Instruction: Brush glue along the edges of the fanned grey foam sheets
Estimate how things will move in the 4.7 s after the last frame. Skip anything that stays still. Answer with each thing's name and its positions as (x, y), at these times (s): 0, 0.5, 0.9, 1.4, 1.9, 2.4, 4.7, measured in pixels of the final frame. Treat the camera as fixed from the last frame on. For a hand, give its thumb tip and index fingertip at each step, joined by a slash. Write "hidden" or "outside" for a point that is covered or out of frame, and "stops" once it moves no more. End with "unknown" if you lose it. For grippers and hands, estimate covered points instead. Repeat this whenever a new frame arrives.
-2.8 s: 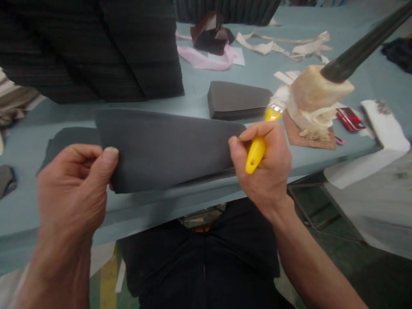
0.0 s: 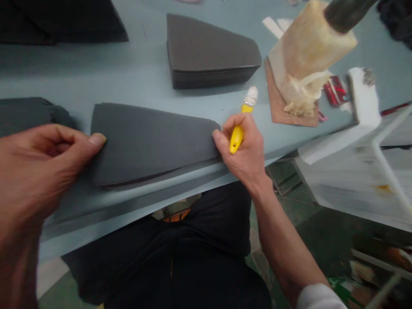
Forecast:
yellow-handled glue brush: (244, 118) (246, 121) (243, 121) (243, 122) (243, 121) (242, 121) (320, 98)
right hand: (216, 133)/(226, 131) (217, 132)/(229, 133) (214, 132)/(227, 132) (215, 132)/(227, 133) (216, 131)/(227, 133) (216, 130)/(226, 133) (338, 89)/(287, 95)

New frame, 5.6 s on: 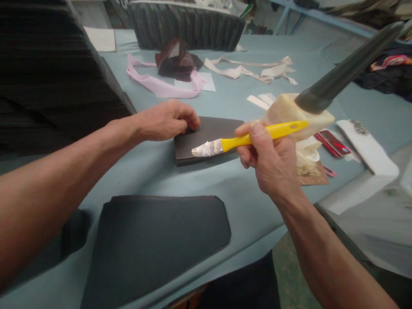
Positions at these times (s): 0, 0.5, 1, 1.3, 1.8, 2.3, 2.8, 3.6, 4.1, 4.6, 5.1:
yellow-handled glue brush: (250, 139) (227, 134) (220, 135) (227, 132) (255, 124) (271, 118) (283, 113) (296, 108) (305, 104) (284, 111) (253, 121)
left hand: (180, 130)/(197, 131) (184, 131)/(199, 131) (186, 128)/(200, 130) (184, 127)/(199, 128) (183, 125)/(197, 127) (184, 124)/(196, 126) (184, 124)/(195, 126) (186, 123)/(195, 126) (186, 122)/(196, 126) (185, 122)/(195, 126) (186, 126)/(200, 128)
right hand: (256, 109)/(234, 136) (212, 114)/(215, 137) (195, 121)/(202, 142) (204, 119)/(214, 139) (233, 114)/(236, 133) (258, 105)/(257, 124) (269, 97)/(268, 118) unknown

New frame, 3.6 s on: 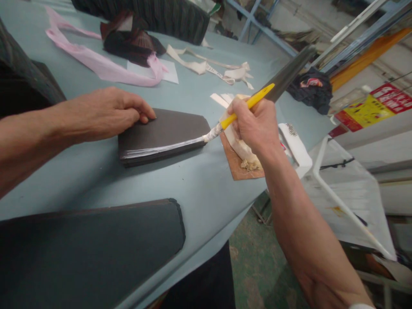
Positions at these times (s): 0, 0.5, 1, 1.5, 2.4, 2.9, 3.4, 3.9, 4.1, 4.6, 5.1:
yellow-handled glue brush: (244, 110) (251, 108) (231, 112) (196, 119) (177, 115) (193, 118) (241, 111) (226, 92) (206, 84) (168, 54) (138, 62)
left hand: (136, 118)/(151, 122) (136, 116)/(152, 122) (135, 116)/(151, 121) (137, 121)/(156, 124) (140, 120)/(156, 124) (138, 119)/(156, 122) (139, 117)/(153, 121) (147, 126)/(155, 125) (148, 124)/(154, 129) (168, 147)/(157, 145) (158, 148)/(156, 148)

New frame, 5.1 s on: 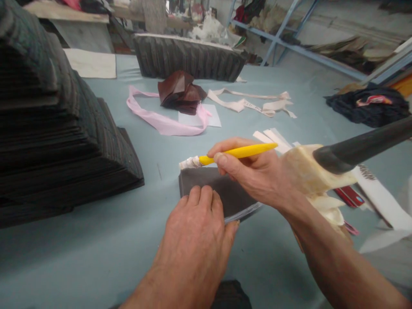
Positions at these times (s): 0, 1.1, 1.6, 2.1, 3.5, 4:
yellow-handled glue brush: (228, 155) (233, 161) (231, 158) (238, 158) (277, 160) (257, 159)
left hand: (223, 215)/(219, 213) (223, 215)/(219, 213) (223, 216)/(218, 212) (222, 216)/(216, 209) (223, 216)/(214, 202) (222, 217)/(213, 199)
right hand: (209, 157)/(209, 165) (216, 163)/(214, 170) (210, 161)/(213, 168) (219, 159)/(221, 168) (258, 160)/(258, 168) (240, 158)/(241, 167)

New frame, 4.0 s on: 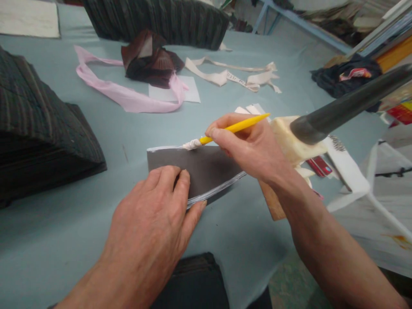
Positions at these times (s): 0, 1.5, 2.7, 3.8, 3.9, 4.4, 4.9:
yellow-handled glue brush: (225, 131) (249, 133) (281, 132) (289, 134) (285, 137) (285, 141) (257, 132)
right hand: (206, 132)/(209, 143) (229, 132)/(230, 141) (259, 129)/(259, 139) (268, 131)/(266, 141) (265, 132)/(262, 142) (268, 137)/(267, 147) (239, 132)/(240, 141)

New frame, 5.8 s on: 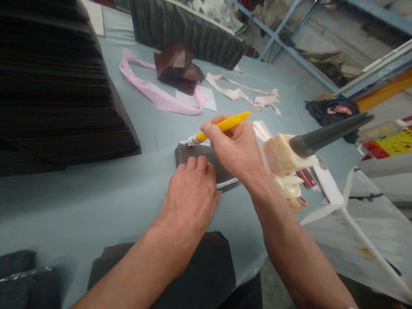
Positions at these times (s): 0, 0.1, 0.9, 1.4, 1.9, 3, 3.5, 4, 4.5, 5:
yellow-handled glue brush: (218, 128) (212, 127) (316, 173) (329, 212) (370, 248) hidden hidden hidden hidden hidden
grey tapered foam sheets: (211, 161) (211, 161) (211, 161) (215, 161) (215, 154) outside outside hidden hidden hidden
left hand: (212, 189)/(208, 173) (212, 188)/(208, 173) (209, 186)/(203, 173) (213, 179)/(200, 166) (202, 168)/(199, 162) unknown
right hand: (205, 126)/(207, 135) (198, 126)/(202, 134) (314, 162)/(302, 166) (326, 202)/(310, 204) (379, 241)/(337, 230) unknown

